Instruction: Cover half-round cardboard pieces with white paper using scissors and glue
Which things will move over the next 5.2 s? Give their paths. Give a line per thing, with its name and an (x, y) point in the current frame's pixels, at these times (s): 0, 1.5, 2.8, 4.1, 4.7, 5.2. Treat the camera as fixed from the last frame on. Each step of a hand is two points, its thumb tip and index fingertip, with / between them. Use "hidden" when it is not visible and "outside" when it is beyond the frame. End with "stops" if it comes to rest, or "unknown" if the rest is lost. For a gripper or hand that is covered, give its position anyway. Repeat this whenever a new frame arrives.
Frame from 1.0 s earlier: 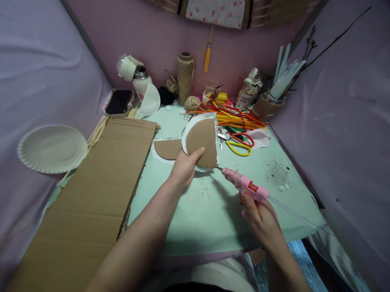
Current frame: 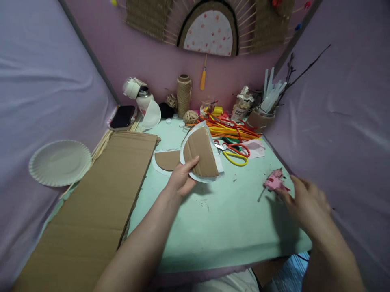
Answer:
half-round cardboard piece with white paper backing: (201, 152) (201, 152) (211, 159) (219, 169) (220, 172) (213, 167)
left hand: (200, 156)/(200, 151) (206, 158)/(201, 149) (216, 166)/(210, 154) (224, 176)/(218, 166) (224, 180)/(219, 168) (220, 171)/(214, 163)
right hand: (276, 183)/(282, 176) (218, 158)/(210, 164) (228, 147)/(218, 154) (234, 149)/(234, 163) (236, 147)/(238, 163) (226, 153)/(226, 163)

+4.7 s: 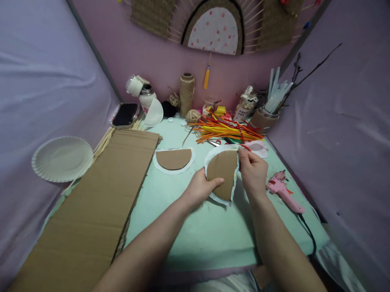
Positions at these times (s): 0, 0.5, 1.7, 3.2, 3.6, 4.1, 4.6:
half-round cardboard piece with white paper backing: (222, 173) (215, 167) (213, 164) (202, 156) (198, 153) (194, 151) (193, 152)
left hand: (226, 180)/(221, 169) (222, 172)/(216, 163) (220, 169)/(213, 159) (210, 161)/(202, 154) (206, 159)/(197, 153) (201, 156)/(192, 148) (200, 155)/(191, 146)
right hand: (239, 148)/(240, 164) (228, 154)/(229, 164) (228, 153)/(221, 164) (215, 162)/(216, 169) (211, 165)/(214, 172) (211, 165)/(215, 177) (217, 160)/(212, 170)

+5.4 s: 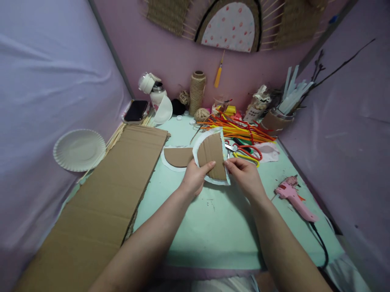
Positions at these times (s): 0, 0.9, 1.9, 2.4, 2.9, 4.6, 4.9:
half-round cardboard piece with white paper backing: (211, 156) (222, 166) (208, 153) (230, 140) (212, 146) (200, 150) (200, 149)
large scissors with red and yellow handles: (239, 150) (239, 150) (239, 150) hidden hidden hidden (240, 231)
left hand: (218, 162)/(210, 152) (227, 174)/(223, 164) (206, 153)/(203, 149) (218, 161)/(216, 156) (206, 149)/(212, 153) (184, 140)/(191, 138) (183, 140)/(191, 137)
right hand: (224, 161)/(223, 166) (239, 154)/(235, 161) (238, 152)/(236, 154) (237, 151)/(242, 153) (222, 160)/(224, 156) unknown

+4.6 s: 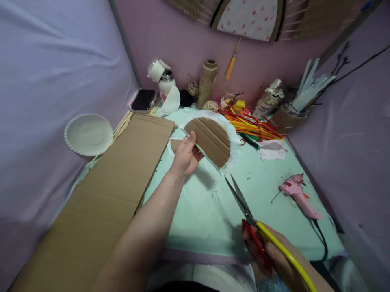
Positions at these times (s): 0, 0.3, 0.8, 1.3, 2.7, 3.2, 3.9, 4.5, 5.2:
half-round cardboard piece with white paper backing: (210, 140) (209, 139) (211, 140) (211, 141) (207, 138) (199, 136) (200, 135) (205, 140) (205, 142)
large scissors with red and yellow handles: hidden (249, 220) (245, 221) (245, 218) (247, 220) (252, 194) (236, 188) (235, 178) (234, 175)
left hand: (194, 129)/(201, 129) (194, 129)/(201, 128) (194, 129)/(202, 129) (194, 130)/(201, 129) (191, 128)/(200, 129) (190, 134)/(188, 131) (194, 134)/(190, 131) (196, 139)/(195, 137) (197, 142)/(197, 140)

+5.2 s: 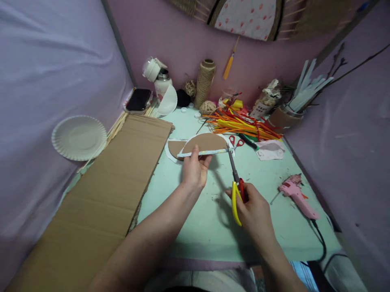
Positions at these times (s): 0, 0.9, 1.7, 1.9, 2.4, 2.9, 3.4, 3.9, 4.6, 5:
half-round cardboard piece with white paper backing: (205, 144) (209, 141) (226, 210) (250, 155) (211, 142) (206, 139) stops
large scissors with red and yellow handles: (236, 180) (264, 180) (276, 182) (306, 179) (262, 180) (246, 215) (245, 212) (249, 214) stops
left hand: (196, 145)/(196, 142) (204, 142)/(203, 138) (233, 188)/(237, 188) (221, 159)/(230, 154) (211, 144)/(208, 135) (201, 140)/(202, 133) (205, 140)/(205, 134) stops
right hand: (228, 186)/(238, 197) (250, 187)/(254, 188) (250, 192)/(256, 188) (271, 172)/(278, 176) (245, 183)/(239, 180) (252, 224)/(228, 233) (248, 216)/(230, 231) (252, 220)/(233, 233) (250, 220)/(239, 238) (251, 220)/(240, 239)

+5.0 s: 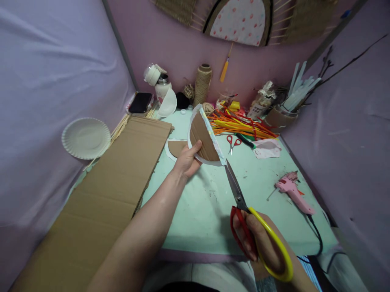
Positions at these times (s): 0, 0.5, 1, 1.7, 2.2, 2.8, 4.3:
half-round cardboard piece with white paper backing: (204, 138) (205, 138) (205, 138) (199, 139) (208, 144) (210, 147) (206, 144)
large scissors with red and yellow handles: (243, 207) (244, 207) (243, 208) (244, 193) (241, 179) (244, 176) (259, 169)
left hand: (203, 139)/(201, 132) (203, 140)/(204, 134) (203, 140)/(203, 134) (199, 139)/(194, 132) (209, 144)/(202, 136) (213, 146)/(203, 137) (208, 143)/(200, 135)
right hand: (243, 210)/(234, 230) (246, 210)/(236, 233) (246, 212)/(237, 235) (232, 204)/(238, 200) (230, 183)/(241, 191) (232, 180)/(242, 189) (249, 172)/(257, 185)

